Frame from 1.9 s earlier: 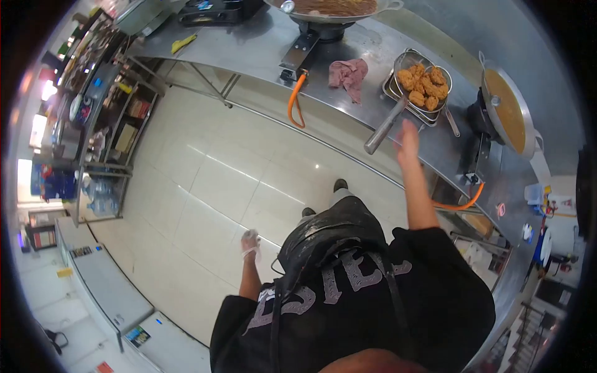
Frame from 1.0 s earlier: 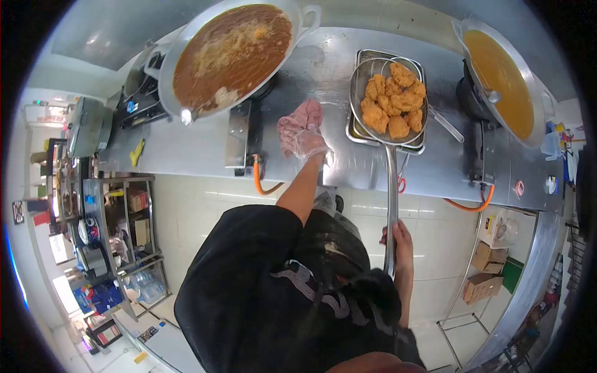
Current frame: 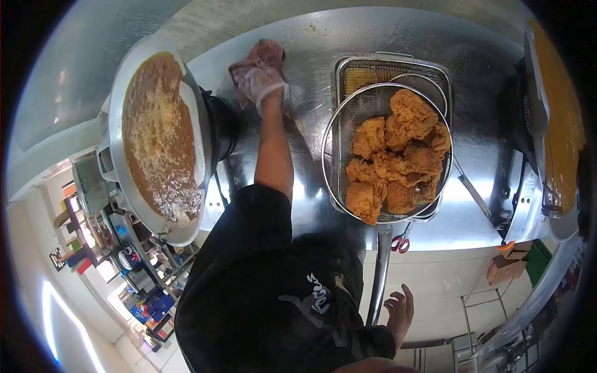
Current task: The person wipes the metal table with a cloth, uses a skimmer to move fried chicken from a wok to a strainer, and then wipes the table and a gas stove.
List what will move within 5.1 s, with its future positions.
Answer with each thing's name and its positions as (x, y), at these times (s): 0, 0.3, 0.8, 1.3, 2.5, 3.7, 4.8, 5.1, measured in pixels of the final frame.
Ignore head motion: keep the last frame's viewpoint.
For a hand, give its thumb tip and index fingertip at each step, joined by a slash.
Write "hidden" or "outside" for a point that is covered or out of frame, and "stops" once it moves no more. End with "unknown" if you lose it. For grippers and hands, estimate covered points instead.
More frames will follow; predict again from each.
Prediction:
pink cloth: (258, 67) (277, 45) (297, 119) (308, 164) (325, 43) (312, 218) (268, 155) (263, 109)
left hand: (272, 65)/(255, 64) (291, 42)/(280, 34) (315, 130)/(302, 106) (326, 186)/(323, 164) (340, 52)/(342, 29) (326, 240)/(323, 226) (279, 157)/(271, 152) (274, 115)/(268, 105)
right hand: (404, 296)/(403, 286) (404, 297)/(403, 287) (405, 322)/(408, 309) (408, 324)/(412, 313) (405, 313)/(406, 304) (399, 327)/(400, 319) (400, 336)/(402, 328) (388, 340)/(389, 335)

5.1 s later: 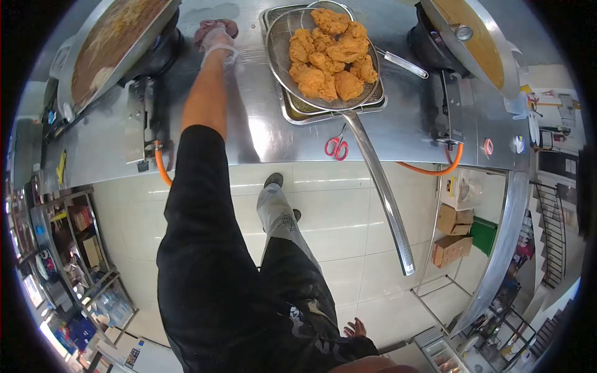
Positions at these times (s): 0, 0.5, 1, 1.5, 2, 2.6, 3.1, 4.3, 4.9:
pink cloth: (215, 33) (246, 34) (221, 261) (263, 237) (384, 267) (439, 152) (417, 134) (404, 72) outside
long-handled wire skimmer with fried chicken: (323, 59) (323, 59) (323, 59) (323, 59) (323, 59) (323, 59) (311, 54) (288, 69) (263, 78)
metal tray with wire rack: (323, 65) (323, 65) (323, 65) (323, 65) (323, 65) (323, 65) (311, 57) (299, 72) (278, 74)
left hand: (224, 36)/(221, 29) (243, 38)/(250, 40) (217, 259)/(220, 256) (274, 245)/(276, 243) (389, 262)/(394, 252) (324, 118)/(330, 115) (305, 105)/(293, 107) (264, 116)/(251, 113) (240, 130)/(231, 129)
right hand: (358, 320)/(356, 317) (333, 321)/(331, 320) (355, 323)/(353, 319) (358, 296)/(356, 288) (397, 257)/(396, 250) (442, 153)/(445, 145) (411, 137)/(421, 121) (394, 73)/(399, 58) (304, 3)/outside

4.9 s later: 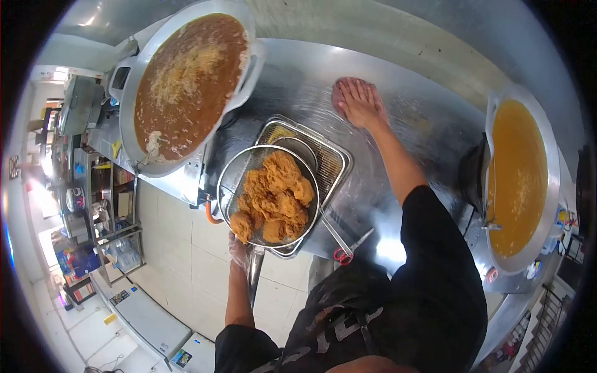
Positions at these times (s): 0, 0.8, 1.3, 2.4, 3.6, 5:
pink cloth: (356, 98) (432, 151) (356, 63) (455, 114) (389, 102) (403, 314)
metal tray with wire rack: (291, 184) (289, 186) (289, 185) (288, 188) (282, 185) (289, 196)
left hand: (241, 230)/(238, 222) (243, 231)/(239, 223) (242, 233)/(241, 225) (239, 234)/(243, 230) (243, 231)/(245, 226) (258, 238)/(261, 227)
right hand: (341, 102)/(343, 84) (419, 140)/(435, 134) (348, 62)/(356, 49) (447, 97)/(466, 109) (382, 110)/(389, 93) (395, 315)/(406, 310)

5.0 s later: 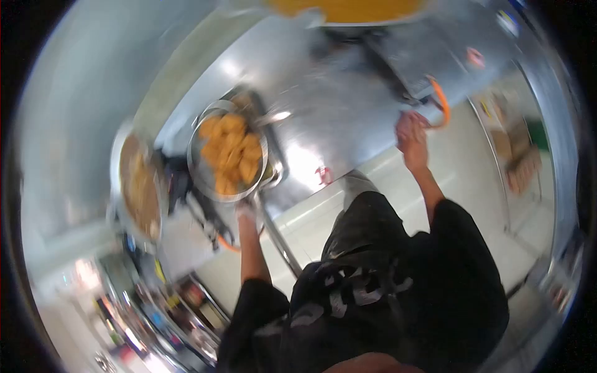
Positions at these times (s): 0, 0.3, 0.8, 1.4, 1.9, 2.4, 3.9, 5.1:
pink cloth: (410, 128) (383, 127) (347, 130) (293, 258) (194, 276) (178, 262) (150, 192) (154, 231)
long-handled wire skimmer with fried chicken: (228, 157) (221, 145) (214, 148) (211, 168) stops
metal tray with wire rack: (240, 149) (229, 139) (224, 144) (218, 174) stops
left hand: (253, 196)/(249, 188) (237, 178)/(236, 178) (240, 173)/(235, 177) (252, 303)/(256, 290) (256, 336)/(258, 330) (224, 326)/(228, 324) (189, 303)/(194, 303) (186, 309)/(191, 309)
right hand: (404, 136)/(407, 122) (376, 134)/(378, 114) (345, 144)/(334, 130) (291, 254)/(289, 247) (191, 273)/(192, 269) (183, 269)/(177, 263) (152, 196)/(150, 189) (156, 240)/(153, 233)

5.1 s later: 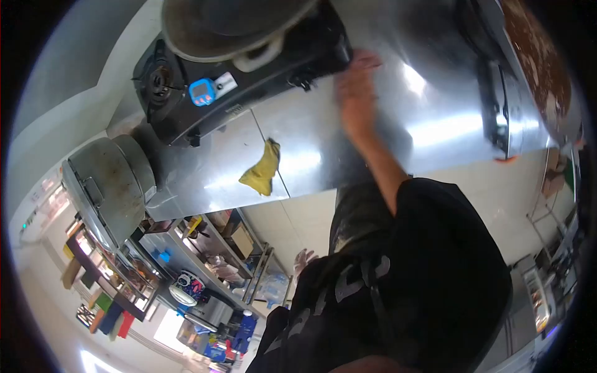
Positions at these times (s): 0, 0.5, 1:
pink cloth: (359, 67) (488, 151) (475, 179)
left hand: (304, 253)/(306, 251) (288, 231)/(289, 227) (306, 221)/(306, 215)
right hand: (346, 92)/(347, 71) (474, 158)/(485, 148) (486, 179)/(484, 172)

